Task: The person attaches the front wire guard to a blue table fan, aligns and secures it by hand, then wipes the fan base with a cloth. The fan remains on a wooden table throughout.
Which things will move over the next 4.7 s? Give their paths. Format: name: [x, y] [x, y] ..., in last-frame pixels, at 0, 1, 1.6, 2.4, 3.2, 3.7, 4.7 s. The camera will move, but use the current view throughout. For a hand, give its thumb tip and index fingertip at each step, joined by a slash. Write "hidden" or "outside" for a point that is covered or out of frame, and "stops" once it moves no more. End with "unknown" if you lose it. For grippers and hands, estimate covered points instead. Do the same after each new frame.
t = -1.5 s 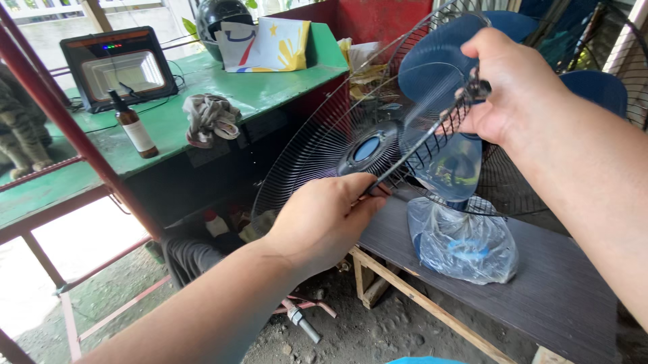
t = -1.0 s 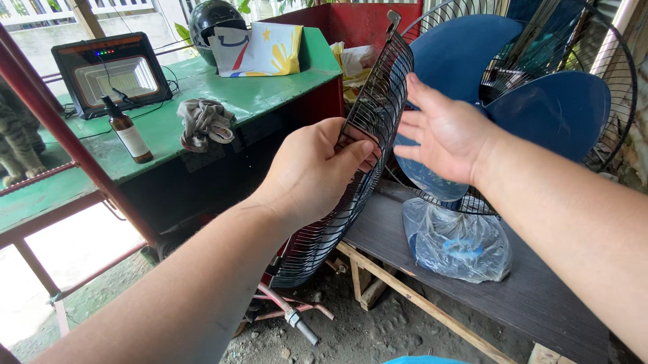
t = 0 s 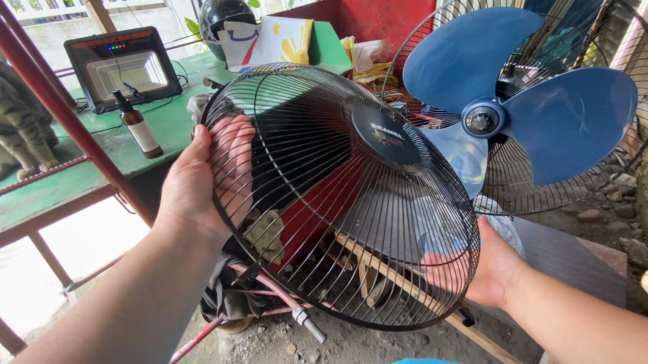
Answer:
black wire front fan guard with blue logo cap: [342, 192] [366, 159] [465, 156] [512, 136] [513, 144] [516, 148] [504, 138]
left hand: [198, 125]/[230, 121] [205, 199]/[232, 216] [293, 154]/[313, 184] [358, 118]/[377, 138] [364, 129]/[381, 145] [367, 133]/[376, 148] [368, 136]/[374, 150]
right hand: [477, 217]/[430, 237] [548, 185]/[510, 205] outside/[621, 264] outside outside/[638, 265] outside/[643, 267] outside/[601, 234]

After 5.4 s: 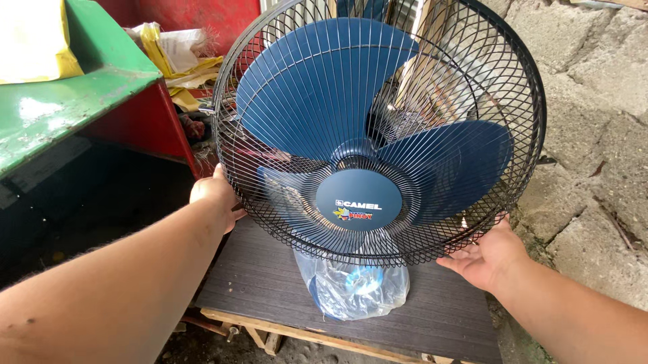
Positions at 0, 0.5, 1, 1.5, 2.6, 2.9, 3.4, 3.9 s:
left hand: [220, 162]/[232, 175] [219, 165]/[221, 184] [219, 164]/[223, 179] [218, 174]/[223, 168] [348, 115]/[269, 16] [348, 115]/[271, 18] [345, 114]/[274, 23] [341, 113]/[270, 25]
right hand: [498, 220]/[465, 230] [496, 222]/[458, 230] [484, 223]/[456, 220] [490, 231]/[463, 227] [487, 226]/[463, 225] [488, 224]/[461, 228] [485, 227]/[453, 239] [503, 227]/[471, 240]

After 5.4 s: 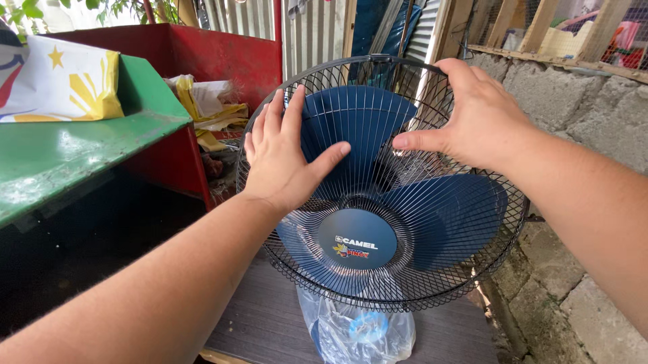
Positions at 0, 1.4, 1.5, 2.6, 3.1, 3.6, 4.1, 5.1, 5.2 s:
black wire front fan guard with blue logo cap: [373, 196] [376, 197] [376, 198] [390, 201] [396, 202] [389, 203] [380, 192] [399, 195] [401, 196]
left hand: [345, 152]/[294, 87] [403, 146]/[365, 41] [414, 157]/[396, 46] [421, 169]/[418, 65] [423, 165]/[422, 62] [427, 164]/[414, 53] [437, 160]/[405, 45] [445, 209]/[513, 115] [447, 208]/[515, 117]
right hand: [396, 151]/[441, 63] [415, 140]/[465, 67] [413, 140]/[462, 69] [466, 183]/[520, 140] [473, 184]/[529, 140] [459, 198]/[525, 132] [458, 195]/[518, 131] [457, 196]/[520, 131] [457, 198]/[522, 136]

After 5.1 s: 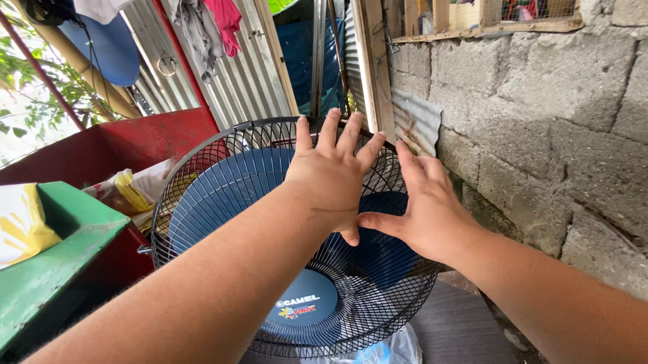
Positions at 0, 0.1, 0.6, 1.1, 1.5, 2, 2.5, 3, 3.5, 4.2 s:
left hand: [349, 246]/[380, 130] [351, 244]/[383, 131] [357, 240]/[378, 124] [360, 239]/[380, 125] [359, 237]/[381, 125] [361, 236]/[380, 125] [361, 235]/[381, 125] [363, 238]/[382, 124] [363, 239]/[384, 125] [364, 233]/[385, 122]
right hand: [361, 225]/[403, 137] [363, 227]/[407, 141] [413, 197]/[433, 159] [441, 221]/[436, 213] [445, 213]/[438, 210] [440, 197]/[436, 209] [439, 203]/[439, 205] [437, 186]/[428, 201] [451, 185]/[434, 195] [435, 192]/[431, 199]

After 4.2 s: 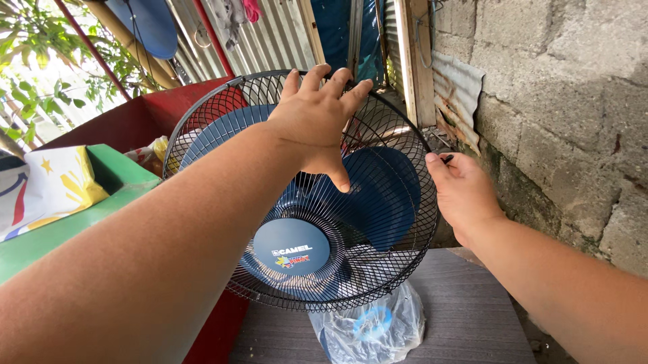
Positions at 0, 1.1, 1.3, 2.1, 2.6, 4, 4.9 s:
left hand: [343, 192]/[369, 78] [354, 189]/[365, 81] [387, 120]/[368, 89] [386, 109]/[390, 112] [398, 122]/[406, 122] [392, 137]/[401, 131] [400, 136]/[405, 129]
right hand: [430, 157]/[428, 166] [402, 170]/[436, 151] [401, 175]/[437, 155] [433, 184]/[433, 179] [434, 176]/[440, 177] [437, 168]/[426, 176] [432, 151]/[412, 176]

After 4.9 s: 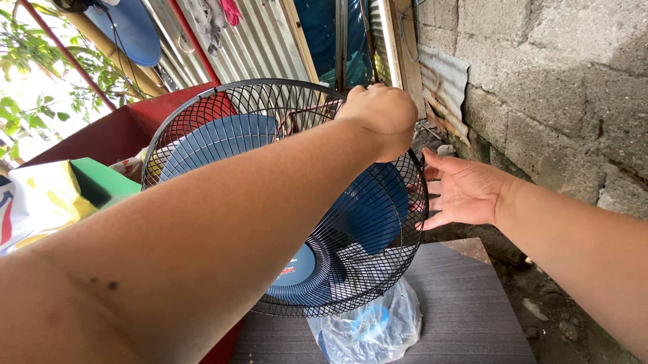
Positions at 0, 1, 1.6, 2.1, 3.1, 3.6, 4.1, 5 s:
right hand: [423, 151]/[406, 176] [425, 178]/[421, 178] [416, 167]/[425, 162] [418, 162]/[422, 154] [412, 165]/[413, 156] [362, 224]/[431, 153] [368, 219]/[421, 154] [420, 161]/[419, 164]

